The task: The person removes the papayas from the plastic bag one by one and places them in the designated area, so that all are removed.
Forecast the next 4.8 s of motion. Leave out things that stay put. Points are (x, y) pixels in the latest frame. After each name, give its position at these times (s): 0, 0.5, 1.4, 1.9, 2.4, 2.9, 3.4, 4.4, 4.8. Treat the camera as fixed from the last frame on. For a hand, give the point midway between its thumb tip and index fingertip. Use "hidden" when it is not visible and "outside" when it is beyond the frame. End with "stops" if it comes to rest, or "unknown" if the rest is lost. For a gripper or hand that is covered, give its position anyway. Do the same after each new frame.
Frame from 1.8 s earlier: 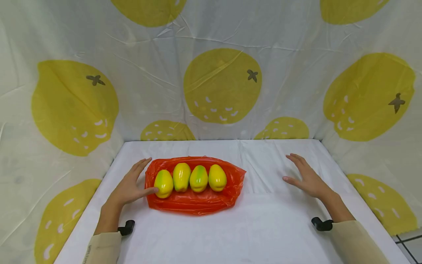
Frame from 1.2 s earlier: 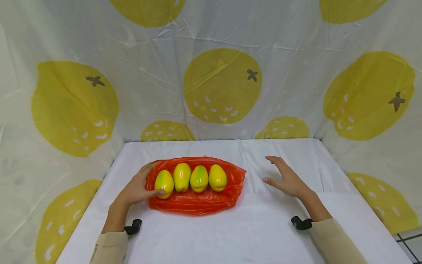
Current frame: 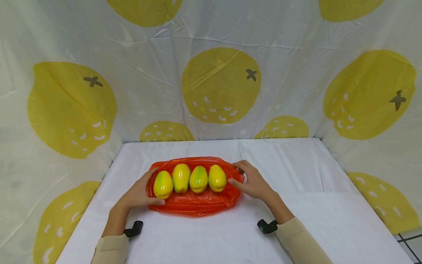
yellow papaya: (218, 177) (218, 177) (217, 177) (217, 177) (224, 174) (232, 172) (241, 170) (254, 175) (256, 177)
right hand: (225, 174) (215, 176) (212, 180) (213, 179) (220, 177) (229, 174) (238, 173) (252, 177) (254, 179)

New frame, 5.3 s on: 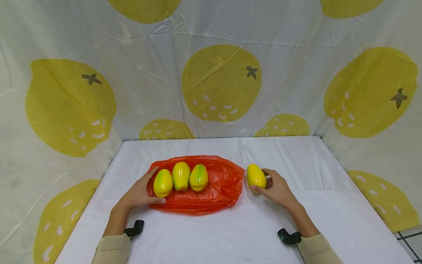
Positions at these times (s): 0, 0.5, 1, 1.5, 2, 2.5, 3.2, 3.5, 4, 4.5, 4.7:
right hand: (253, 179) (254, 179) (255, 174) (255, 170) (247, 166) (232, 166) (213, 170) (208, 172) (200, 175) (195, 177) (194, 178)

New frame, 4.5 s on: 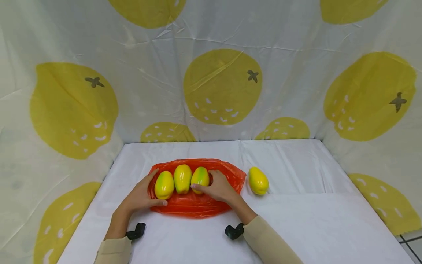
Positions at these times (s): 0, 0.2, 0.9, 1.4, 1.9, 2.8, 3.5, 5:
yellow papaya with green streak: (200, 180) (200, 180) (202, 180) (205, 179) (210, 178) (224, 176) (236, 173) (267, 169)
right hand: (196, 179) (196, 180) (198, 180) (201, 179) (206, 178) (220, 176) (232, 173) (265, 168)

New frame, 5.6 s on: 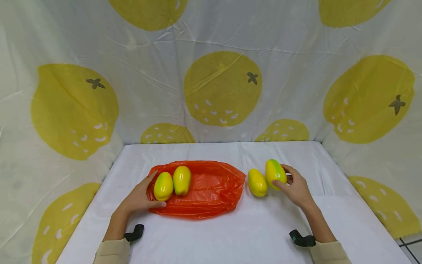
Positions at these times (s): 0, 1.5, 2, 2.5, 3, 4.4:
right hand: (273, 173) (272, 179) (272, 177) (278, 169) (267, 165) (213, 168)

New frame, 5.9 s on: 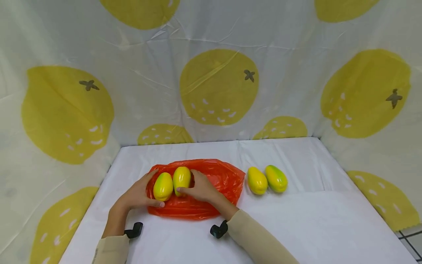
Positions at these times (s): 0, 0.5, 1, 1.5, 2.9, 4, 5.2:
yellow papaya: (182, 180) (184, 181) (189, 181) (194, 179) (226, 170) (269, 166) (294, 170)
right hand: (178, 180) (181, 180) (185, 179) (191, 177) (224, 169) (267, 164) (293, 166)

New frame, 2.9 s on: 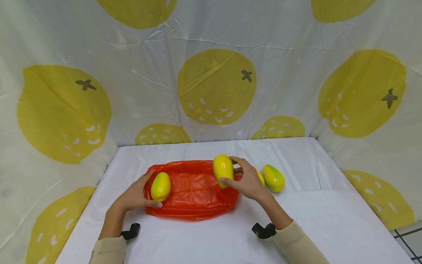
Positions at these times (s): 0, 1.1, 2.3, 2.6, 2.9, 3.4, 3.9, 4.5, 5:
yellow papaya: (223, 170) (266, 166) (291, 169) (289, 172) (289, 175) stops
right hand: (221, 168) (264, 164) (290, 166) (289, 169) (288, 171) (288, 173) (289, 171) (292, 162) (281, 160)

